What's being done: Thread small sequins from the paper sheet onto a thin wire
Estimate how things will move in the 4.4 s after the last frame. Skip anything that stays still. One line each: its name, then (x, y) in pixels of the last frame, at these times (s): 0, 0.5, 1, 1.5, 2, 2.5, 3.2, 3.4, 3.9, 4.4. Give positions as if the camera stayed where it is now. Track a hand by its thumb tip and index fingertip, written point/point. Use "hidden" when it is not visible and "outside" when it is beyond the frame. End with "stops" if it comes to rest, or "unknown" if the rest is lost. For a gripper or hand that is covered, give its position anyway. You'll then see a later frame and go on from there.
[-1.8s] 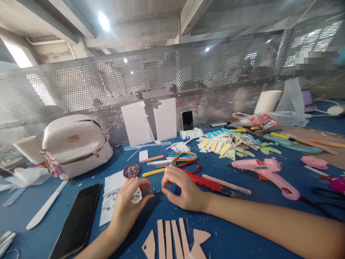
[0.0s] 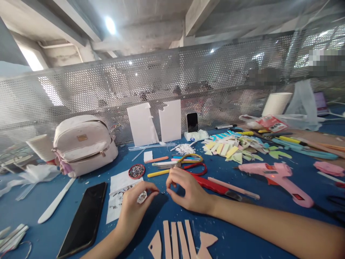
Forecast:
left hand: (156, 190)/(158, 192) (156, 191)/(158, 188) (156, 193)/(158, 186) (160, 197)/(160, 185) (162, 198)/(158, 182) (159, 197)/(159, 185) (153, 192)/(156, 186) (154, 192)/(158, 188) (149, 184)/(146, 170) (154, 185)/(159, 187)
right hand: (169, 188)/(171, 191) (168, 188)/(170, 191) (168, 191)/(169, 192) (165, 193)/(165, 194) (164, 198)/(162, 199) (164, 191)/(166, 192) (174, 167)/(170, 169) (163, 190)/(160, 185) (164, 184)/(166, 187) (166, 181)/(167, 185)

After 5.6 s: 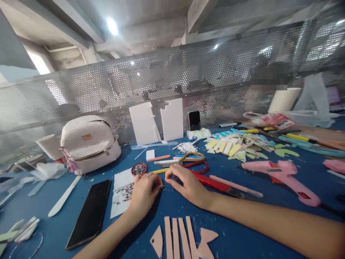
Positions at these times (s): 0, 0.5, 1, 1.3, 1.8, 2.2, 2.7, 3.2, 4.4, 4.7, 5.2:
left hand: (161, 184)/(162, 187) (158, 182)/(158, 186) (156, 185)/(155, 182) (154, 185)/(154, 182) (155, 185)/(155, 182) (155, 185)/(154, 182) (153, 184)/(154, 181) (151, 182)/(152, 179) (155, 186)/(158, 186) (155, 186)/(158, 185) (155, 187)/(160, 181)

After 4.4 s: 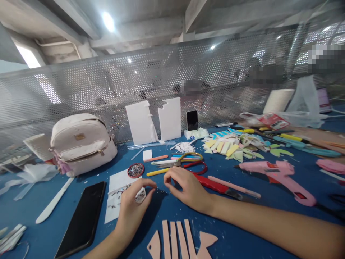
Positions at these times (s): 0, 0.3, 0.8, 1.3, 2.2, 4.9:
left hand: (152, 188)/(156, 188) (152, 188)/(156, 187) (153, 189)/(157, 183) (153, 189)/(155, 178) (151, 186)/(158, 182) (156, 190)/(159, 183)
right hand: (167, 182)/(168, 186) (167, 183)/(167, 186) (166, 186)/(166, 188) (163, 190)/(163, 189) (173, 166)/(174, 171) (168, 175)/(168, 179)

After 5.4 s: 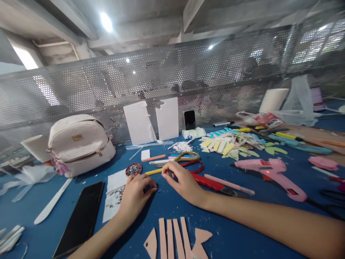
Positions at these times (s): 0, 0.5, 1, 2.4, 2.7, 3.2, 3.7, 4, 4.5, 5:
left hand: (154, 187)/(157, 189) (154, 183)/(155, 187) (151, 185)/(151, 180) (153, 186)/(153, 183) (153, 187)/(155, 188) (155, 189)/(155, 192) (155, 188)/(159, 190) (155, 188)/(158, 191) (154, 188)/(156, 179) (143, 177)/(144, 173)
right hand: (165, 173)/(164, 176) (165, 173)/(165, 177) (165, 176)/(166, 180) (163, 181)/(163, 184) (162, 183)/(162, 186) (162, 185)/(162, 187) (162, 186)/(161, 188) (161, 186)/(161, 187) (158, 190)/(160, 188) (164, 172)/(166, 175)

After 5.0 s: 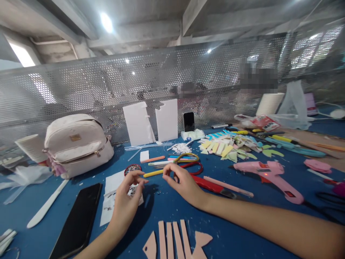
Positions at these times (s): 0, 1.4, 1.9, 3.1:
left hand: (142, 179)/(144, 175) (154, 192)/(155, 192) (152, 186)/(152, 187) (150, 187)/(150, 182)
right hand: (164, 174)/(166, 177) (160, 182)/(163, 185) stops

